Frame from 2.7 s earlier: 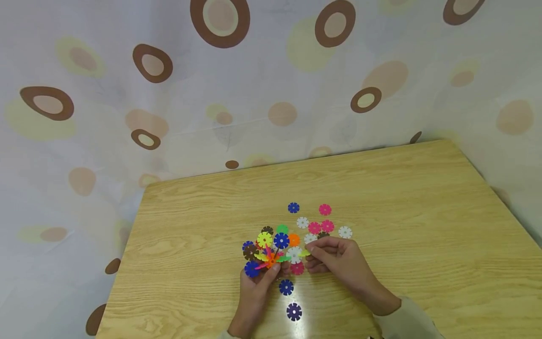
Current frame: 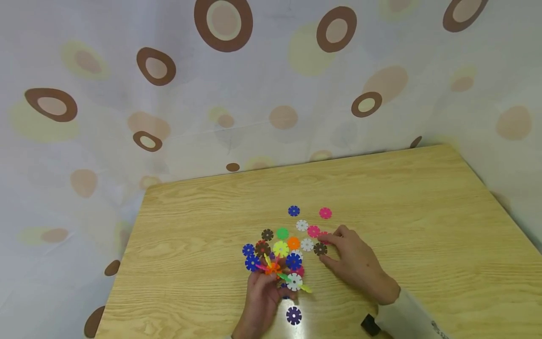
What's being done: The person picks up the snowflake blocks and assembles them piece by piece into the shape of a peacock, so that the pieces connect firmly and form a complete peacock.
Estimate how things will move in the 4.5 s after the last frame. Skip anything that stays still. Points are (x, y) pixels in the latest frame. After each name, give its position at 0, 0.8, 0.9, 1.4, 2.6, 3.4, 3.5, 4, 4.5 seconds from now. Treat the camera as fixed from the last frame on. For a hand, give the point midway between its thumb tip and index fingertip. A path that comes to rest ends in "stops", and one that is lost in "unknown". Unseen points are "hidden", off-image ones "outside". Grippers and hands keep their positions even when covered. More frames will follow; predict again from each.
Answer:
brown snowflake block: hidden (320, 249) (320, 250) (317, 256) (300, 266) stops

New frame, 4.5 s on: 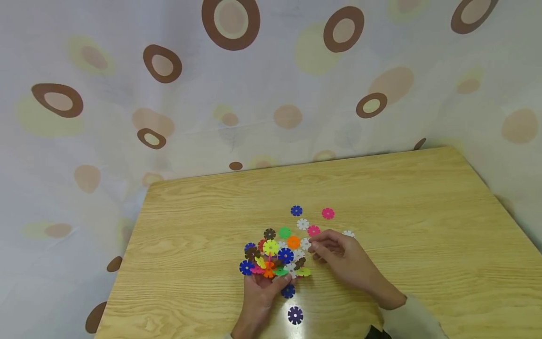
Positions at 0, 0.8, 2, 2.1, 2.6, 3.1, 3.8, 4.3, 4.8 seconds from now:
white snowflake block: (349, 234) (349, 234) (336, 238) (326, 241) (305, 248) (301, 248) (302, 253) stops
right hand: (317, 242) (332, 236) (337, 235) (330, 238) (311, 251) stops

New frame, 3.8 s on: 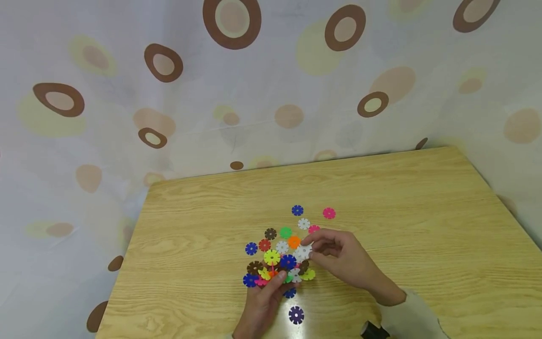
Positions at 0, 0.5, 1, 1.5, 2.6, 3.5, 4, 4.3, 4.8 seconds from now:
white snowflake block: (303, 252) (302, 253) (301, 255) (300, 258) (305, 263) (298, 255) (298, 256) (300, 257) (301, 259)
pink snowflake block: (326, 239) (326, 239) (326, 239) (326, 239) (326, 239) (326, 239) (326, 239) (326, 239) (320, 262)
right hand: (311, 247) (309, 249) (311, 251) (308, 254) (306, 258) (317, 239) (328, 238) (331, 244) (320, 262)

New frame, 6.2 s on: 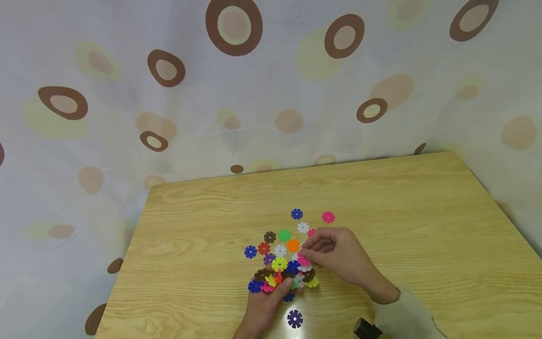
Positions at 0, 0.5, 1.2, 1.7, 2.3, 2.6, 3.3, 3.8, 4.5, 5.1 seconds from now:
white snowflake block: (306, 267) (306, 269) (300, 265) (299, 263) (297, 261) (298, 261) (298, 262) (297, 262) (305, 267) (308, 270)
pink snowflake block: (304, 259) (303, 262) (293, 252) (291, 242) (291, 243) (293, 250) (291, 260) (293, 262) (300, 262) (303, 263)
left hand: (297, 267) (298, 269) (289, 260) (291, 262) (287, 259) (288, 259) (287, 257) (287, 258) (293, 264) (296, 264)
right hand: (308, 250) (305, 250) (300, 247) (298, 247) (308, 261) (305, 267) (310, 274) (304, 277) (305, 241) (301, 248)

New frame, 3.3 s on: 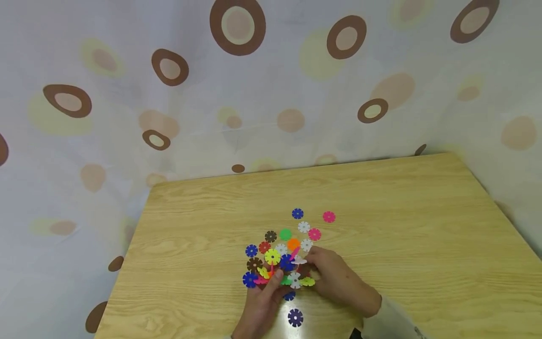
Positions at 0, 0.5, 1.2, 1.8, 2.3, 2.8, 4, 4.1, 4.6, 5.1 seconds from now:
multicolored snowflake block assembly: (276, 269) (276, 268) (282, 272) (285, 275) (285, 275) (278, 269) stops
brown snowflake block: (304, 270) (306, 273) (309, 277) (312, 279) (311, 278) (306, 272) hidden hidden hidden hidden
white snowflake block: (299, 261) (298, 261) (305, 266) (309, 269) (309, 269) hidden (300, 260) (300, 260) (300, 259) (301, 266)
pink snowflake block: (295, 253) (294, 253) (303, 258) (305, 261) (304, 263) hidden (296, 253) stops
pink snowflake block: hidden hidden (299, 246) (298, 253) (296, 255) (289, 248) stops
left hand: (288, 256) (288, 257) (294, 263) (297, 263) (297, 263) (291, 260) (289, 259) (289, 259) (289, 257) (283, 257)
right hand: (310, 273) (305, 276) (306, 240) (301, 247) (298, 250) (292, 248) (293, 252) (293, 252) (293, 251) (299, 246)

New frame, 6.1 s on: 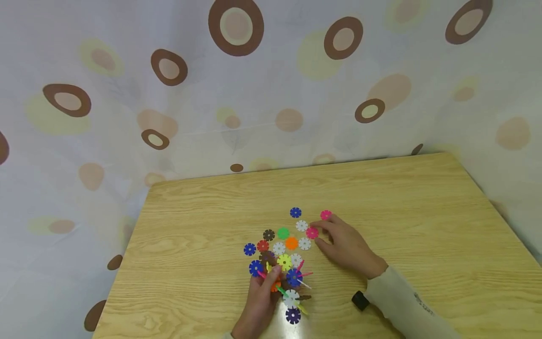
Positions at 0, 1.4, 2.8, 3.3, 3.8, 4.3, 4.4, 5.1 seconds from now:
pink snowflake block: (312, 233) (300, 261) (294, 257) (295, 256) (298, 260) stops
left hand: (286, 263) (285, 263) (287, 263) (288, 263) (291, 266) (296, 269) (296, 269) (291, 263)
right hand: (318, 232) (309, 258) (302, 253) (302, 253) (304, 257) stops

